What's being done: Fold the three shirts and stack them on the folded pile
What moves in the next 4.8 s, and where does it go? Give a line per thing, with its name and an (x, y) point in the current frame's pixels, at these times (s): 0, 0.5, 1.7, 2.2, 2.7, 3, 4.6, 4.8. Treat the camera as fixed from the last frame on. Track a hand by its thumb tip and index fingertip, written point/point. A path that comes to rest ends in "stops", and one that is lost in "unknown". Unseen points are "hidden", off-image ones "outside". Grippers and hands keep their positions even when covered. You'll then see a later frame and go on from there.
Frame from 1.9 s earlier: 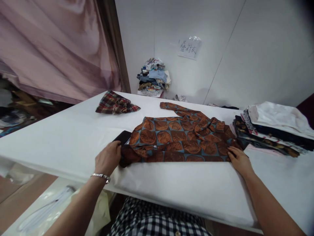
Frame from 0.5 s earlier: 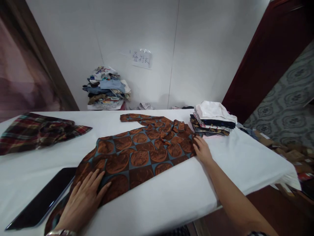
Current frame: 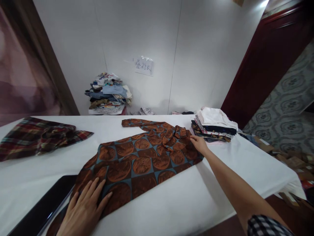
brown and teal patterned shirt: (142, 157) (141, 158) (139, 164) (145, 157) (144, 162) (145, 156) stops
left hand: (95, 207)/(108, 194) (97, 209)/(108, 195) (145, 177)/(144, 173) unknown
right hand: (191, 139)/(188, 138) (183, 129)/(184, 131) (176, 169)/(173, 169) (196, 156)/(192, 154) (193, 157)/(190, 154) (207, 163)/(200, 154) unknown

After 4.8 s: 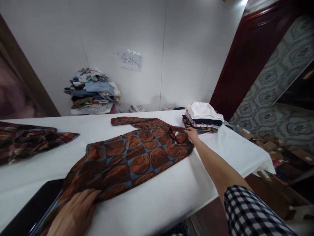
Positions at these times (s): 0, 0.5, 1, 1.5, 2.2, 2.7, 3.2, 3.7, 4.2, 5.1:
brown and teal patterned shirt: (137, 153) (139, 151) (142, 154) (143, 156) (141, 159) (138, 162) (141, 156) (140, 165) (137, 167) (139, 164)
left hand: (91, 204)/(100, 192) (93, 202)/(101, 192) (89, 214)/(98, 200) (95, 152)/(92, 147) (99, 150)/(97, 146) (98, 149)/(95, 144) (85, 149)/(90, 145) (90, 180)/(99, 174) (91, 190)/(100, 188) (118, 165)/(114, 164)
right hand: (185, 131)/(185, 131) (183, 144)/(182, 140) (173, 157)/(171, 149) (163, 162)/(161, 153) (131, 124)/(130, 122) (139, 111)/(137, 111) unknown

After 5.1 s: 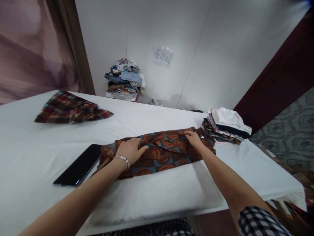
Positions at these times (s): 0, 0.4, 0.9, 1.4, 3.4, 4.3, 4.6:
brown and teal patterned shirt: (159, 151) (158, 151) (154, 152) (156, 150) (172, 149) (186, 147) (186, 146)
left hand: (145, 147)/(141, 145) (147, 146)/(146, 146) (133, 137)/(131, 136) (125, 142)/(128, 139) (134, 146)/(130, 147) (164, 157)/(158, 153) (163, 161)/(164, 161)
right hand: (186, 135)/(182, 133) (182, 143)/(179, 139) (182, 142)/(180, 140) (183, 143)/(180, 140) (172, 157)/(168, 150) (184, 142)/(182, 136) (187, 141)/(187, 132)

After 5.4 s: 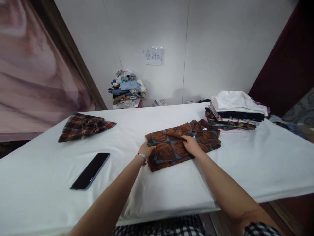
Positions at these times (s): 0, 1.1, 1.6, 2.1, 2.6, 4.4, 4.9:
brown and teal patterned shirt: (181, 144) (171, 146) (167, 148) (160, 150) (166, 148) (168, 146) (160, 120)
left hand: (155, 146)/(154, 144) (130, 174)/(133, 174) (130, 159)/(126, 157) (131, 155)/(129, 156) (148, 139)/(145, 137) unknown
right hand: (185, 141)/(179, 136) (172, 155)/(166, 152) (171, 150)/(167, 148) (167, 154)/(163, 150) (168, 142)/(164, 138) (178, 150)/(181, 153) (182, 125)/(187, 116)

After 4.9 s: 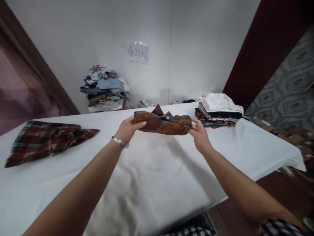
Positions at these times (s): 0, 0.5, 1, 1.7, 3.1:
brown and teal patterned shirt: (163, 123) (161, 167) (161, 167) (161, 166) (162, 170)
left hand: (148, 122)/(147, 116) (148, 189)/(146, 176) (140, 172)/(139, 165) (146, 152)/(143, 156) (160, 171)/(155, 156)
right hand: (186, 128)/(189, 118) (188, 173)/(183, 154) (181, 160)/(178, 148) (169, 148)/(167, 147) (167, 161)/(162, 152)

